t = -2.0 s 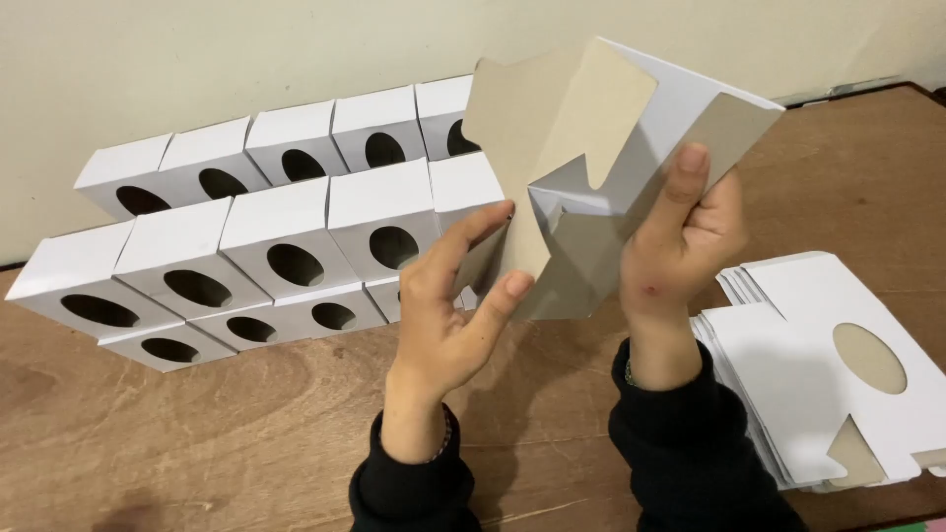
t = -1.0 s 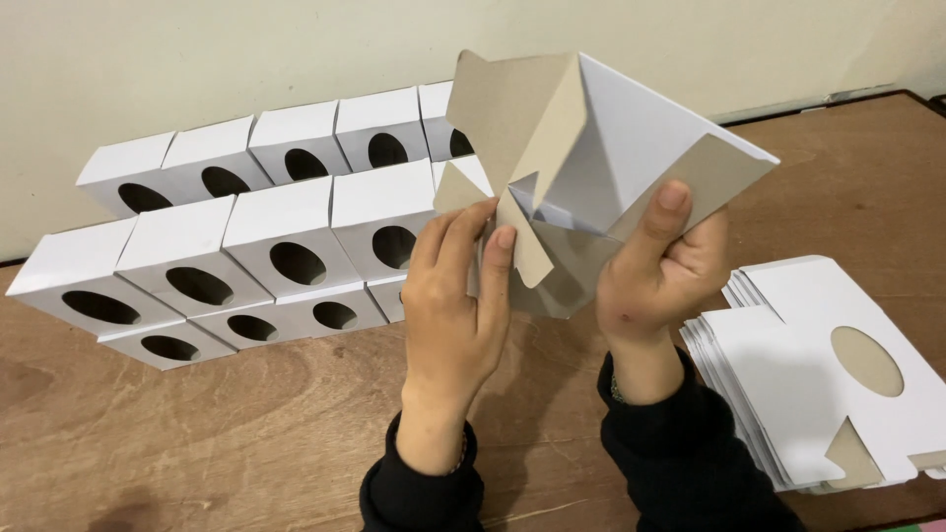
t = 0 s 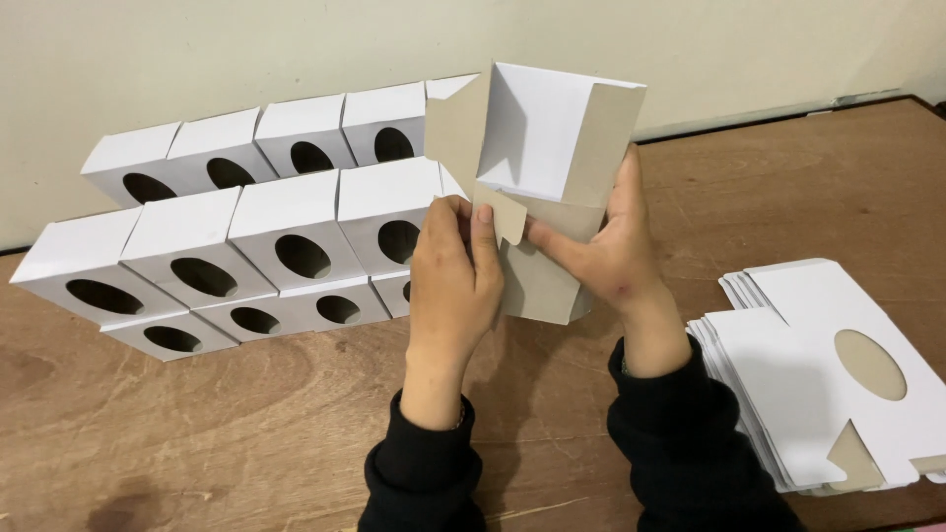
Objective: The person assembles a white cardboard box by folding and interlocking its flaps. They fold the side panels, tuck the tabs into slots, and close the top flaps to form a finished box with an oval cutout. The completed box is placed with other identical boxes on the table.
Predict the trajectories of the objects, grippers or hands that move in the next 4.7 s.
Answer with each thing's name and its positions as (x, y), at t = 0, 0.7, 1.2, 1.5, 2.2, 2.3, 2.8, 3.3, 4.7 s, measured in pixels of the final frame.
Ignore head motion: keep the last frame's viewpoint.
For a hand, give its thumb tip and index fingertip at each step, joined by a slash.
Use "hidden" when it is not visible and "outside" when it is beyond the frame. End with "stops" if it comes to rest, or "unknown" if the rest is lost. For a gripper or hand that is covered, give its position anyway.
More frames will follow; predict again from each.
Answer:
white and gray cardboard box blank: (535, 189) (519, 211) (519, 212) (521, 209) (524, 209) (525, 209) (522, 215) (554, 216) (546, 212)
left hand: (480, 208)/(475, 220) (498, 216)/(481, 234) (490, 216)/(480, 237) (492, 212)/(483, 234) (474, 210)/(484, 232) (479, 211)/(489, 232) (492, 219)/(489, 238) (529, 222)/(525, 238) (548, 237)/(517, 227)
right hand: (527, 223)/(588, 137) (513, 232)/(546, 162) (506, 239)/(544, 166) (510, 234)/(549, 160) (508, 232)/(558, 158) (503, 232)/(555, 155) (515, 245)/(554, 168) (544, 244)/(582, 165) (541, 233)/(551, 210)

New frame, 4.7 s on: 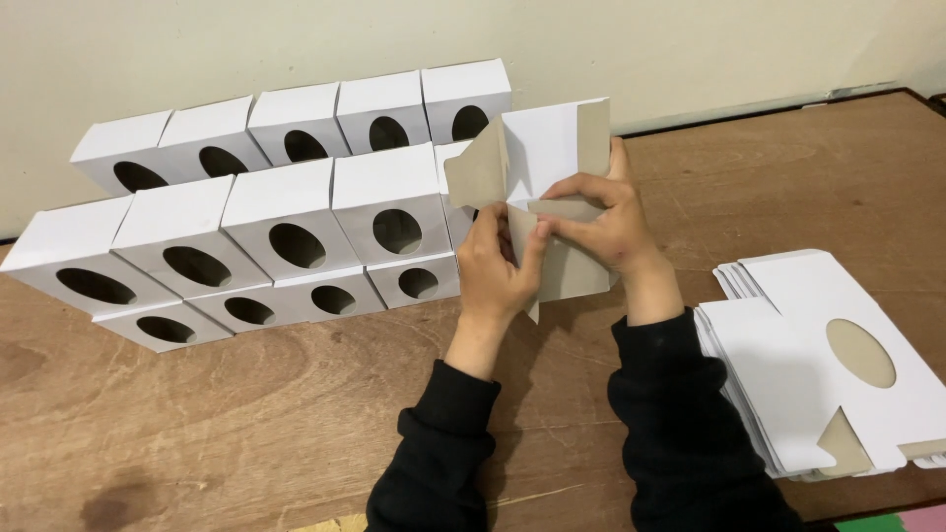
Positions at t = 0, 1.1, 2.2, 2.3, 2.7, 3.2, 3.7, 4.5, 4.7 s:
white and gray cardboard box blank: (542, 199) (531, 197) (509, 200) (511, 204) (510, 209) (513, 210) (521, 201) (543, 192) (545, 203)
left hand: (544, 224)/(513, 215) (560, 233)/(512, 223) (472, 205)/(473, 217) (475, 206)/(475, 218) (472, 211)/(481, 222) (475, 206)/(487, 220) (495, 208)/(491, 216) (501, 193)/(344, 181) (503, 214)/(456, 175)
right hand: (537, 221)/(548, 198) (538, 224)/(531, 203) (566, 174)/(570, 138) (559, 167)/(548, 161) (562, 167)/(556, 174) (564, 166)/(562, 174) (590, 152)/(588, 148) (628, 165)/(613, 128) (635, 184)/(625, 143)

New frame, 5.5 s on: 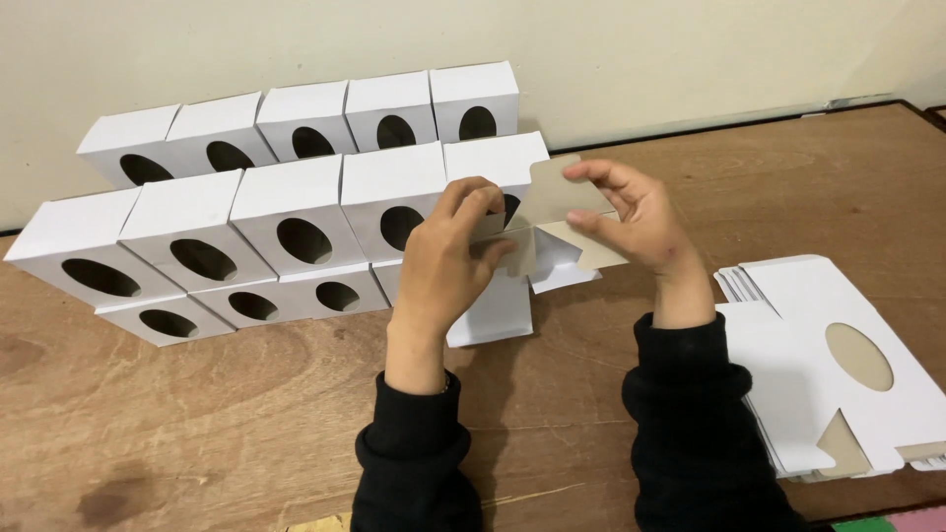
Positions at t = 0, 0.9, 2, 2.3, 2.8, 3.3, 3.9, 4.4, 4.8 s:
white and gray cardboard box blank: (525, 248) (518, 262) (507, 270) (513, 268) (514, 272) (511, 269) (510, 280) (507, 272) (514, 273)
left hand: (505, 249)/(500, 202) (498, 248)/(508, 222) (510, 238)/(518, 245) (520, 235)/(509, 235) (529, 242)/(519, 249) (532, 244)/(526, 249) (517, 238)/(508, 244) (499, 242)/(499, 246) (523, 243)/(515, 247)
right hand: (566, 218)/(571, 165) (554, 246)/(557, 239) (550, 250)/(551, 240) (558, 238)/(564, 235) (550, 249)/(551, 244) (540, 257)/(543, 248) (552, 248)/(552, 235) (556, 242)/(557, 231) (529, 249)/(527, 242)

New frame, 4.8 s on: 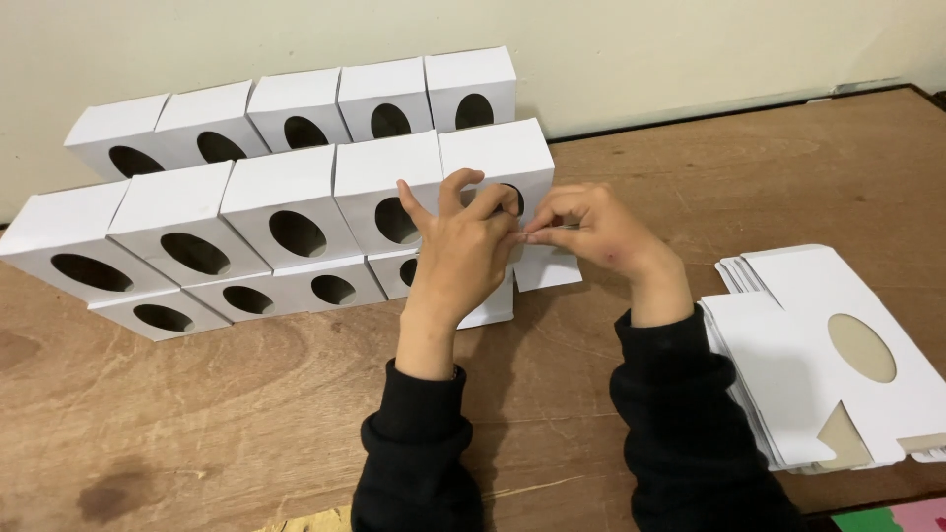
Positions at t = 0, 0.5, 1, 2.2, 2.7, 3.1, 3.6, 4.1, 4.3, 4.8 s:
white and gray cardboard box blank: (510, 266) (521, 270) (517, 263) (513, 269) (515, 267) (500, 282) (508, 239) (504, 262) (515, 258) (530, 274)
left hand: (518, 235)/(511, 240) (521, 239)/(512, 242) (518, 242)/(516, 243) (512, 245)/(508, 238) (512, 242)/(507, 235) (420, 212)/(458, 223) (503, 251)/(492, 225) (490, 225)/(477, 262) (481, 226)/(481, 204) (519, 254)/(498, 204)
right hand: (525, 242)/(522, 235) (533, 241)/(530, 236) (533, 243)/(533, 238) (520, 241)/(514, 234) (537, 253)/(535, 228) (557, 258)/(560, 244) (574, 252)/(537, 214) (523, 234)/(539, 172) (553, 242)/(574, 208) (549, 261)/(573, 220)

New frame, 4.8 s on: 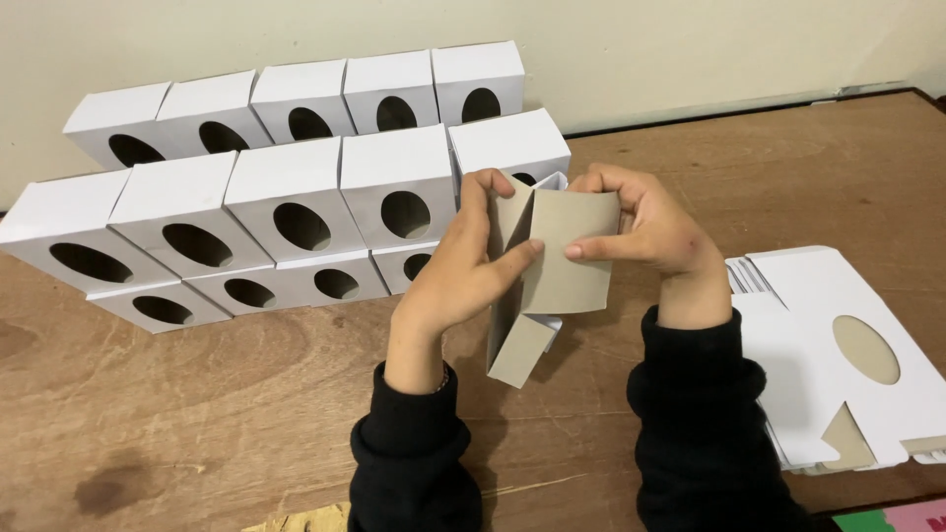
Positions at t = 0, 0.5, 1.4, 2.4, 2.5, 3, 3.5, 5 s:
white and gray cardboard box blank: (540, 269) (536, 302) (542, 304) (529, 310) (532, 310) (533, 306) (529, 315) (591, 264)
left hand: (529, 249)/(509, 198) (523, 264)/(530, 216) (525, 252)/(525, 244) (518, 267)/(517, 267) (531, 269)/(524, 272) (536, 268)/(521, 267) (532, 270)/(516, 269) (467, 385)/(520, 209)
right hand: (559, 256)/(584, 215) (595, 266)/(597, 196) (553, 233)/(551, 232) (547, 253)/(548, 240) (549, 260)/(548, 255) (553, 253)/(553, 254) (550, 259)/(559, 255) (580, 236)/(570, 234)

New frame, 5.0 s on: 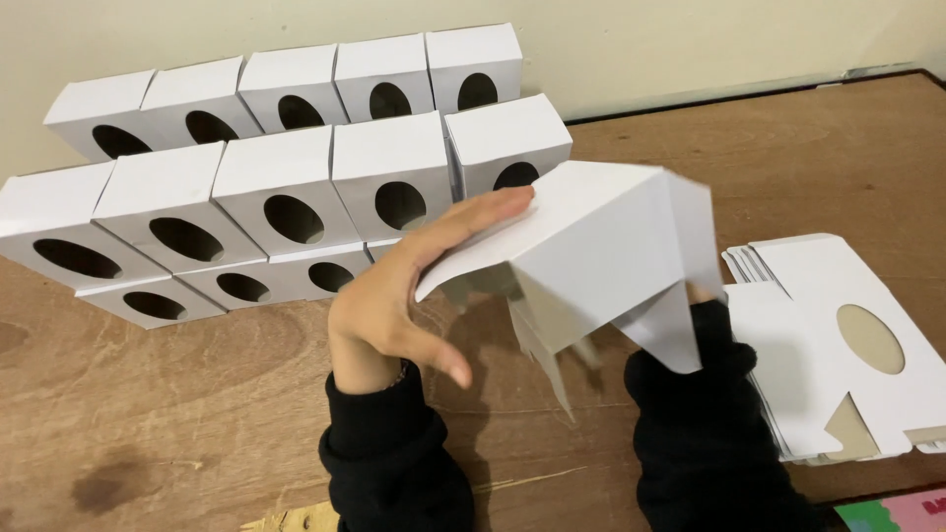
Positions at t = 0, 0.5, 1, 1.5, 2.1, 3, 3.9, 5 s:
white and gray cardboard box blank: (591, 259) (532, 298) (530, 313) (566, 301) (583, 257) (594, 194) (577, 291) (570, 292)
left hand: (463, 385)/(517, 202) (473, 252)/(456, 276) (469, 259)/(489, 244) (522, 327)/(504, 207) (523, 331)/(534, 331) (544, 203)/(531, 191) (528, 211)/(534, 236) (558, 245)/(518, 204)
right hand: (580, 229)/(569, 227) (647, 197)/(634, 186) (571, 317)/(525, 327) (586, 264)/(584, 252) (614, 226)/(610, 202) (635, 172)/(659, 171) (629, 269)/(611, 210) (611, 198)/(605, 165)

